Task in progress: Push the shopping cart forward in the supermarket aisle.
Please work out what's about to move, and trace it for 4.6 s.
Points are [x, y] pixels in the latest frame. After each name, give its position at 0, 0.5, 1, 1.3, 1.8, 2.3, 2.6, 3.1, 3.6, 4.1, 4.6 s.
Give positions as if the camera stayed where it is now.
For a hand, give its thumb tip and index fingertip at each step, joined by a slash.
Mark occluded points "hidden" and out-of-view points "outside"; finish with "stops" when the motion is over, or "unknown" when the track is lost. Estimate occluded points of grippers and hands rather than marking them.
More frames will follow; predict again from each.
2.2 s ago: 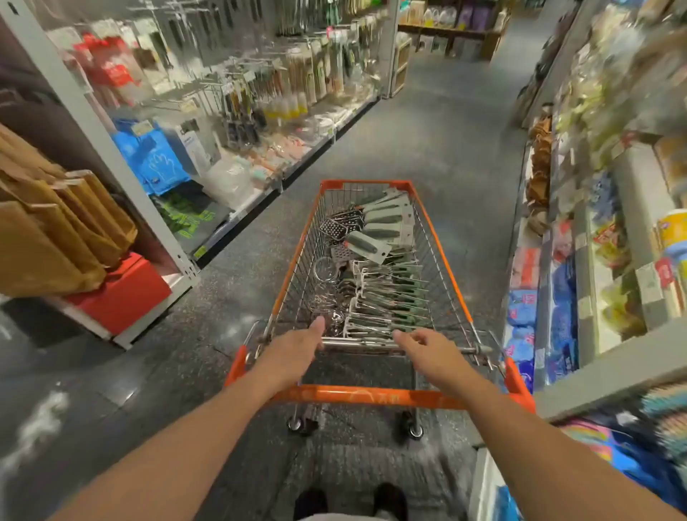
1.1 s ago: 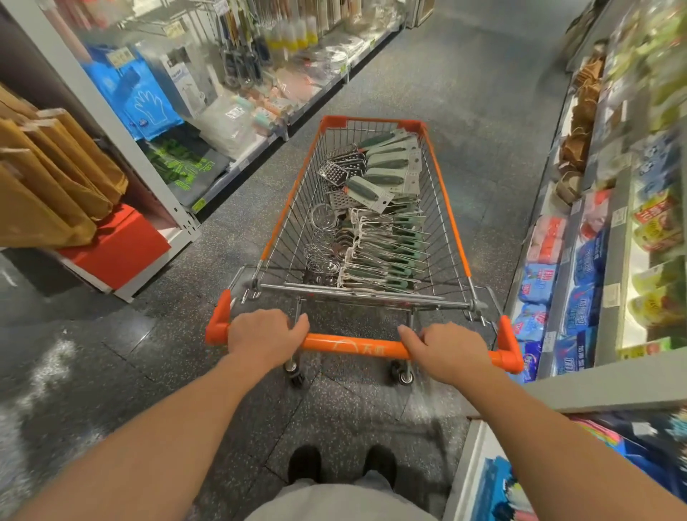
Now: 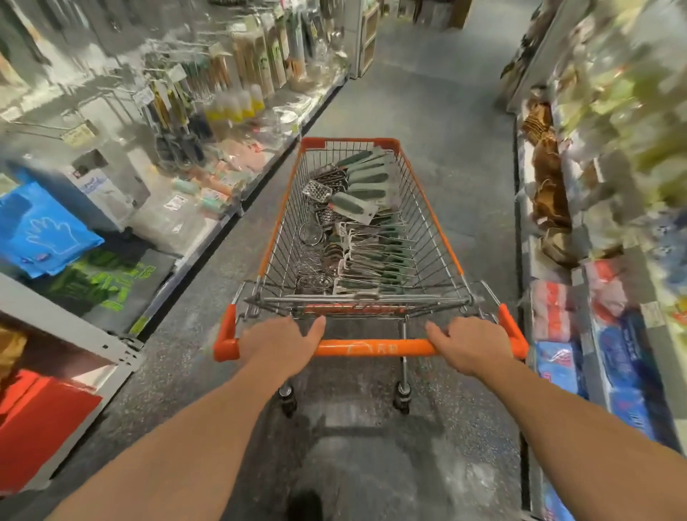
orange-trimmed shopping cart: [360, 236] [364, 155] [365, 107] [364, 91] [370, 71] [375, 61] [381, 60] [388, 61] [396, 70] stops
left hand: [326, 319]/[287, 349] [326, 184]/[298, 210] [333, 114]/[311, 130] [335, 88]/[316, 108] [345, 58]/[331, 75] [359, 37]/[345, 51] [368, 31]/[356, 50] [385, 28]/[376, 47] [347, 15]/[343, 28] [352, 9]/[348, 21] [369, 10]/[361, 15]
right hand: [429, 326]/[454, 343] [403, 201]/[417, 220] [394, 125]/[401, 141] [394, 98]/[396, 109] [396, 66]/[399, 76] [406, 42]/[407, 52] [412, 34]/[415, 47] [407, 28]/[413, 36] [368, 21]/[370, 33] [368, 18]/[365, 30] [382, 28]/[374, 35]

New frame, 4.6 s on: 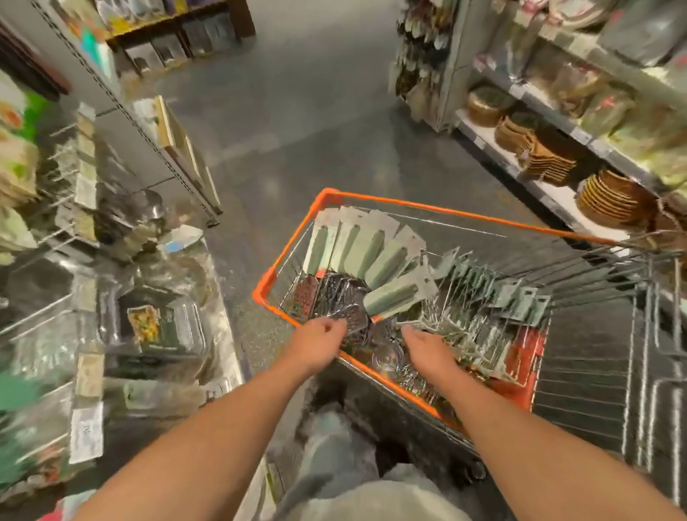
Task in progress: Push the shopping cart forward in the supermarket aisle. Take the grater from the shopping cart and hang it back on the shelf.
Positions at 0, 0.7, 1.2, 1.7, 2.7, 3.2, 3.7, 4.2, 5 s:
green-handled grater: [376, 305] [373, 306] [382, 292] [380, 289] [390, 289] [382, 281] [381, 277] [365, 212] [150, 353]
green-handled grater: hidden hidden hidden hidden hidden hidden hidden [322, 222] [85, 442]
green-handled grater: hidden hidden hidden hidden hidden hidden hidden [345, 222] [121, 396]
left hand: [345, 316]/[337, 344] [329, 259]/[305, 248] [323, 245]/[315, 250] [353, 258]/[336, 251] [355, 243]/[337, 246] [375, 257]/[358, 256] [376, 250]/[361, 252] [336, 201]/[337, 196] [57, 361]/[59, 395]
right hand: [405, 323]/[408, 359] [388, 288]/[400, 309] [387, 262]/[397, 270] [386, 257]/[409, 279] [400, 250]/[400, 272] [390, 247]/[387, 268] [391, 239]/[393, 263] [369, 176]/[358, 188] [74, 326]/[93, 353]

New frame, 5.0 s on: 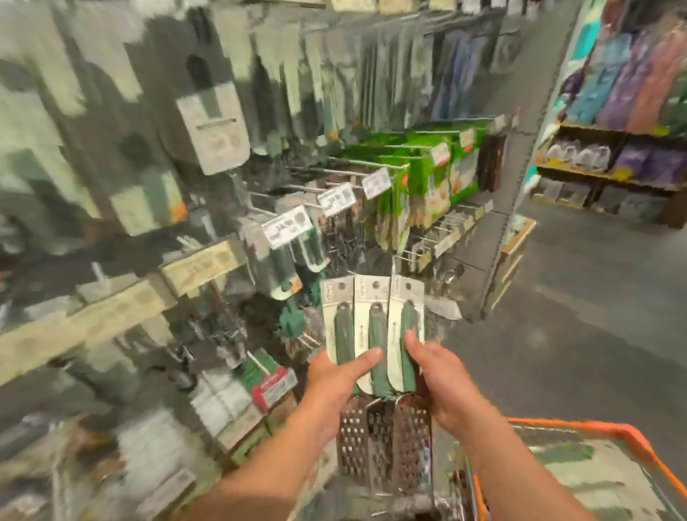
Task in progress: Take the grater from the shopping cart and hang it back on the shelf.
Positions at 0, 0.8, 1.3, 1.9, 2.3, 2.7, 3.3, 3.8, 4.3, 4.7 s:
green-handled grater: [410, 387] outside outside outside outside outside hidden hidden hidden hidden
green-handled grater: [347, 385] outside outside outside outside outside outside outside outside outside
green-handled grater: [378, 387] outside outside outside outside outside outside outside outside outside
left hand: [390, 346]/[357, 347] outside outside outside outside outside outside outside outside outside
right hand: [404, 333]/[390, 350] [42, 507]/[63, 517] outside outside outside outside outside outside outside outside

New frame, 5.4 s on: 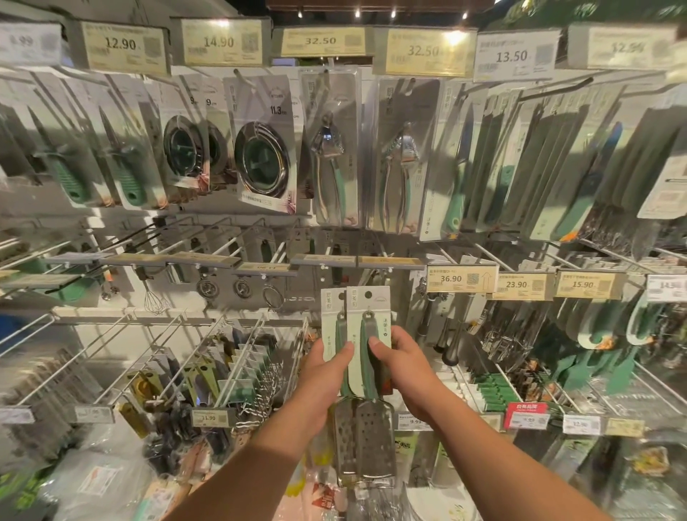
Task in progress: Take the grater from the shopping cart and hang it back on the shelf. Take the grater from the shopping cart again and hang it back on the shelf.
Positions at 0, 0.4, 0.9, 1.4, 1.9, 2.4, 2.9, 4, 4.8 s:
green-handled grater: [372, 389] [394, 377] [388, 352] [377, 313] hidden hidden hidden hidden hidden
green-handled grater: [342, 389] [343, 385] [336, 383] [358, 380] [380, 373] [392, 358] [382, 316] hidden hidden
left hand: [349, 341]/[344, 332] [349, 330]/[330, 323] [348, 337]/[341, 333] [353, 339]/[356, 339] [360, 341]/[362, 333] [350, 334]/[354, 328] [343, 335]/[354, 344] outside outside
right hand: [371, 340]/[366, 336] [388, 325]/[384, 315] [384, 304]/[400, 314] [367, 337]/[366, 352] [379, 343]/[382, 342] [389, 321]/[392, 334] [395, 346]/[407, 362] outside outside

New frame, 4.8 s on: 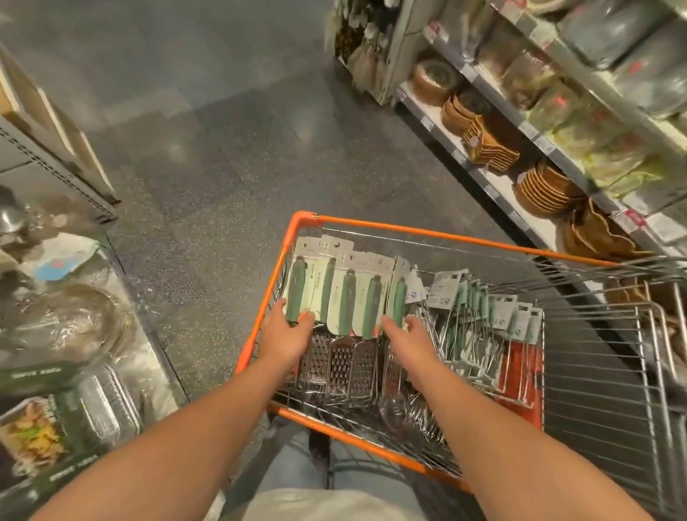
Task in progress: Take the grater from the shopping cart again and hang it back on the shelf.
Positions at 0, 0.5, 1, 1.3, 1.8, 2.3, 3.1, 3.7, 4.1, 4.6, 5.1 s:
green-handled grater: hidden hidden [374, 321] [372, 325] [376, 324] [371, 327] [372, 332] [355, 320] [356, 316] [355, 309] [374, 290]
left hand: [311, 310]/[284, 298] [317, 296]/[286, 290] [324, 306]/[289, 292] [323, 306]/[300, 289] [348, 308]/[332, 305] [353, 313]/[324, 303] [373, 309]/[337, 311] [345, 297]/[337, 294] [350, 297]/[331, 299] [348, 293]/[333, 291] [345, 282]/[341, 288]
right hand: [382, 315]/[404, 315] [384, 304]/[401, 316] [377, 298]/[396, 305] [368, 302]/[391, 303] [374, 303]/[397, 297] [373, 306]/[389, 302] [373, 311]/[382, 305] [352, 285]/[354, 283] [354, 282]/[360, 278] [356, 278]/[352, 273] [380, 258]/[368, 256]

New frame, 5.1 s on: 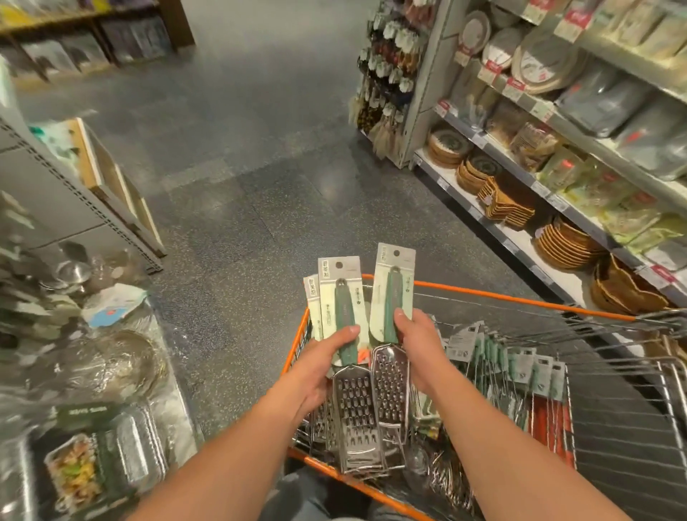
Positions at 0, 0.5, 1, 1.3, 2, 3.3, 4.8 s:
green-handled grater: [391, 342] [349, 370] outside hidden hidden hidden hidden
green-handled grater: [349, 360] [292, 413] outside hidden hidden hidden hidden
green-handled grater: [325, 365] [270, 442] outside hidden hidden hidden hidden
left hand: [364, 333]/[361, 339] [294, 382]/[262, 394] outside unknown
right hand: [396, 312]/[385, 310] [324, 334]/[307, 341] outside unknown

